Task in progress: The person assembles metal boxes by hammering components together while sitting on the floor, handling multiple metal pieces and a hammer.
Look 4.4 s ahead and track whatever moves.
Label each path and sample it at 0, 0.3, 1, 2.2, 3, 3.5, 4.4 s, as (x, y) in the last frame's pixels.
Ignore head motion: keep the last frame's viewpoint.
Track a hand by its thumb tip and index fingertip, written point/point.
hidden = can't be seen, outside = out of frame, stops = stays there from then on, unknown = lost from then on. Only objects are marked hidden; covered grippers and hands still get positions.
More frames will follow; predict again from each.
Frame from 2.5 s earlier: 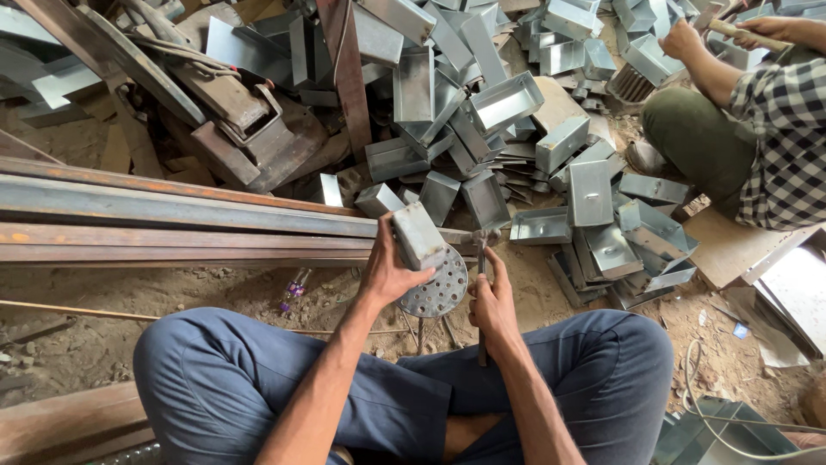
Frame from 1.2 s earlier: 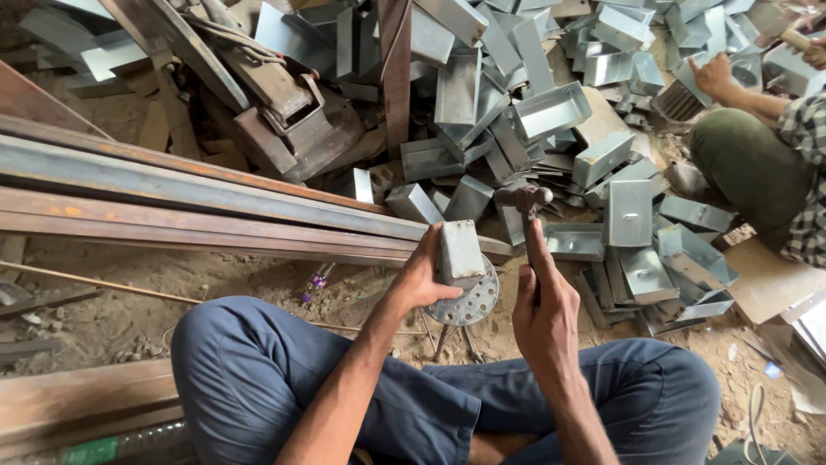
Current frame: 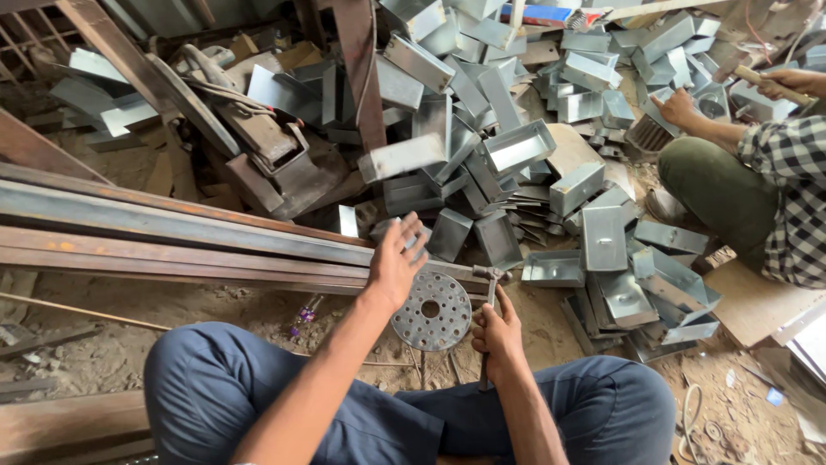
galvanized metal box: (403, 158) (365, 189) stops
small hammer: (490, 305) (488, 306) (447, 334) (451, 354) stops
left hand: (396, 223)/(415, 217) (396, 266)/(410, 271) (366, 277)/(374, 277) (361, 274)/(372, 277) (371, 282)/(383, 285) (371, 283)/(381, 286) (365, 280)/(375, 284)
right hand: (485, 308)/(495, 285) (485, 304)/(491, 285) (445, 347)/(444, 314) (621, 326)/(631, 305) outside outside outside

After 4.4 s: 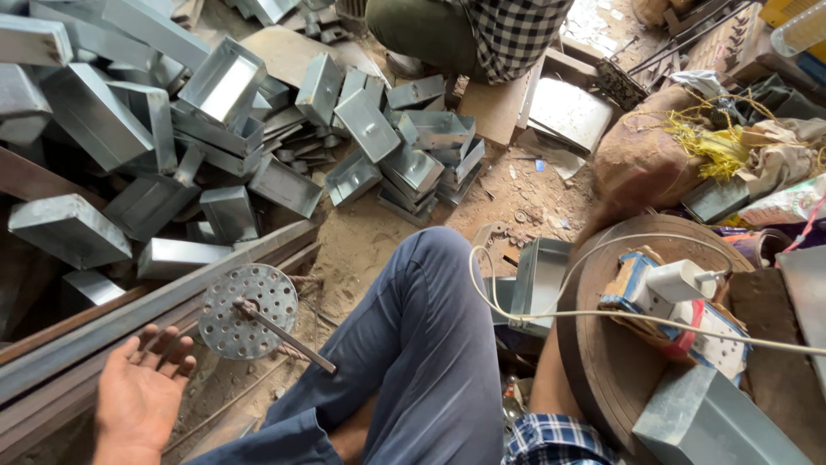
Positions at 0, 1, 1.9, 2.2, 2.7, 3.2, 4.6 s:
small hammer: (279, 333) (279, 333) (279, 333) (279, 333) (279, 333) (279, 333) (256, 292)
galvanized metal box: (542, 280) (542, 280) (542, 280) (539, 276) (452, 187) (146, 327) (97, 331)
left hand: (135, 339)/(156, 333) (148, 341)/(167, 334) (143, 338)/(162, 330) (135, 342)/(155, 332) (127, 334)/(149, 322) (156, 339)/(170, 299) (165, 329)/(63, 329)
right hand: (612, 198)/(604, 181) (634, 195)/(630, 169) (537, 260)/(556, 257) (538, 277)/(537, 278) (453, 212)/(464, 213) (189, 307)/(184, 307) (267, 304)/(258, 280)

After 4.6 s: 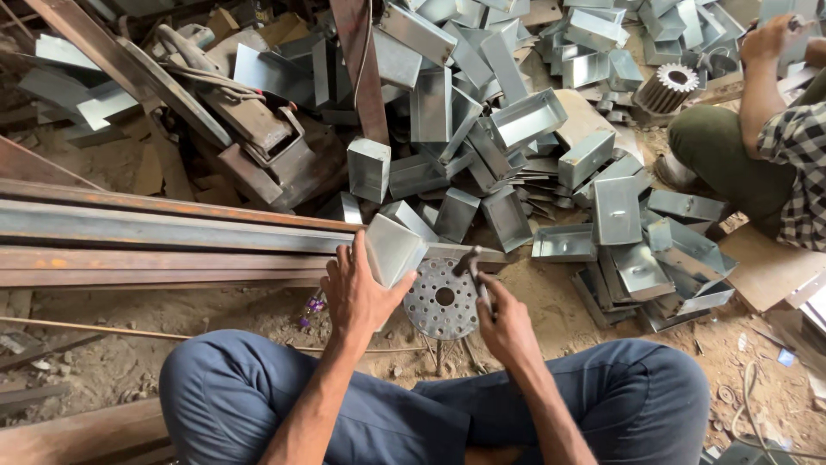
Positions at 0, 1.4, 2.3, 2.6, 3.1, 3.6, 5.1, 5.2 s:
small hammer: (483, 292) (468, 261) (464, 256) (453, 262) (476, 253) (461, 277) (474, 279) (472, 277)
galvanized metal box: (391, 252) (407, 294) (408, 293) (407, 291) (405, 292) (408, 291) (413, 248) (412, 249)
left hand: (413, 276)/(359, 234) (414, 276)/(401, 278) (416, 278)/(396, 276) (413, 274)/(390, 276) (414, 274)/(385, 273) (411, 273)/(417, 278) (436, 282)/(389, 224) (437, 284)/(391, 225)
right hand: (476, 305)/(477, 281) (458, 279)/(464, 240) (465, 271)/(468, 231) (452, 283)/(449, 239) (463, 279)/(473, 237) (456, 298)/(457, 250) (466, 280)/(479, 250) (466, 280)/(477, 247)

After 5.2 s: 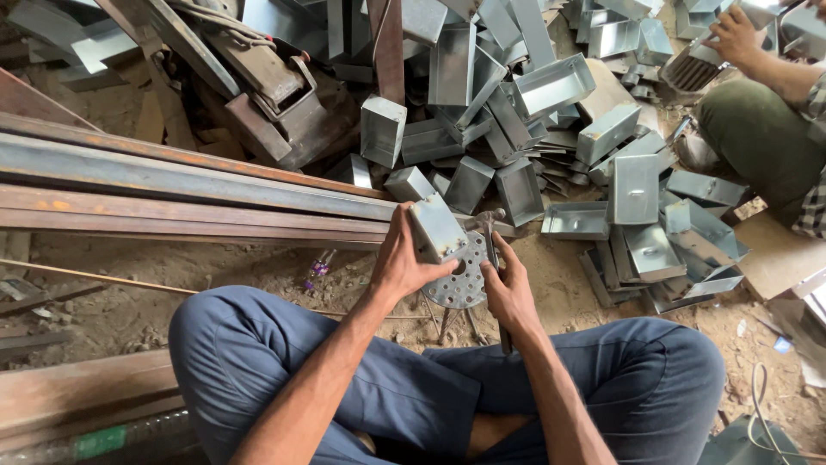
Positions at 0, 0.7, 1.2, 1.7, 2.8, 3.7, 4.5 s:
small hammer: (494, 264) (502, 271) (547, 239) (549, 224) (531, 277) (554, 295) (536, 292)
galvanized metal box: (436, 229) (450, 240) (452, 241) (449, 243) (442, 247) (439, 258) (436, 259)
left hand: (453, 266)/(412, 202) (461, 282)/(430, 211) (461, 285)/(432, 216) (458, 284)/(430, 216) (460, 301)/(413, 204) (433, 243)/(433, 219) (385, 213)/(398, 220)
right hand: (485, 266)/(498, 233) (496, 303)/(498, 246) (530, 276)/(550, 222) (535, 254)/(557, 200) (526, 268)/(539, 248) (564, 288)/(564, 289) (545, 277)/(537, 291)

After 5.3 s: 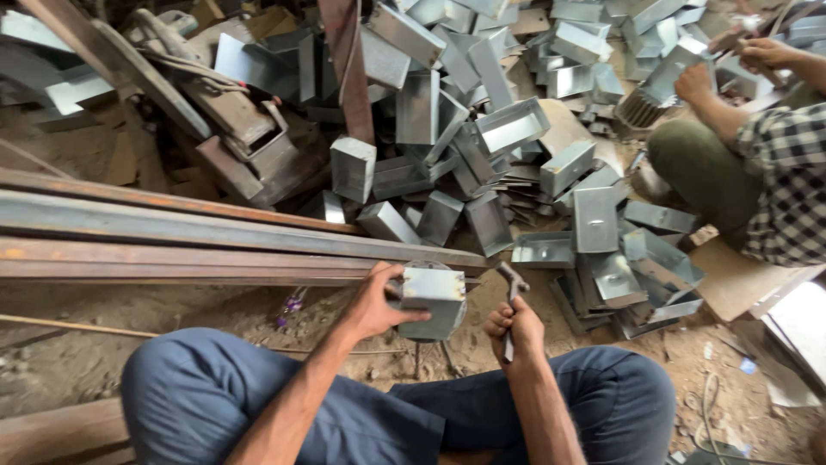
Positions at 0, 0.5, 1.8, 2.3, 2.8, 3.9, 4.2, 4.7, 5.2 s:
small hammer: (510, 310) (545, 297) (528, 289) (500, 254) (487, 285) (458, 295) (465, 304) (491, 301) (474, 304)
galvanized metal box: (431, 301) (425, 282) (405, 303) (409, 297) (400, 308) (403, 257) (403, 258) (406, 257) (410, 255)
left hand: (427, 319)/(405, 273) (434, 311)/(421, 283) (425, 317)/(402, 278) (410, 317)/(395, 285) (421, 313)/(392, 277) (423, 294)/(377, 237) stops
right hand: (516, 296)/(510, 311) (557, 287)/(547, 269) (538, 277)/(532, 261) (490, 279)/(510, 236) (474, 290)/(484, 251) (467, 330)/(466, 286) (470, 329)/(472, 287) (485, 330)/(494, 290) (469, 338)/(470, 295)

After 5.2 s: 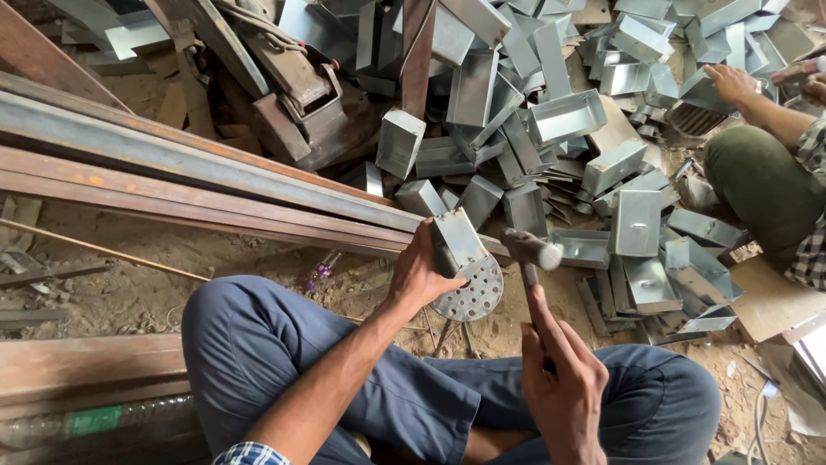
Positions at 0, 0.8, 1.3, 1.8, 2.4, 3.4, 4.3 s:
small hammer: (534, 297) (524, 303) (529, 281) (524, 260) (500, 251) (535, 279) (547, 286)
galvanized metal box: (458, 242) (461, 243) (476, 259) (478, 260) (474, 261) (482, 262) (477, 309)
left hand: (464, 284)/(432, 219) (468, 288)/(438, 222) (474, 303)/(456, 230) (476, 306)/(460, 234) (473, 304)/(457, 231) (473, 300)/(472, 229) (464, 266)/(475, 278)
right hand: (524, 330)/(533, 287) (516, 312)/(527, 277) (533, 318)/(541, 264) (529, 294)/(525, 242) (518, 280)/(497, 235) (493, 284)/(526, 273) (530, 277)/(532, 278)

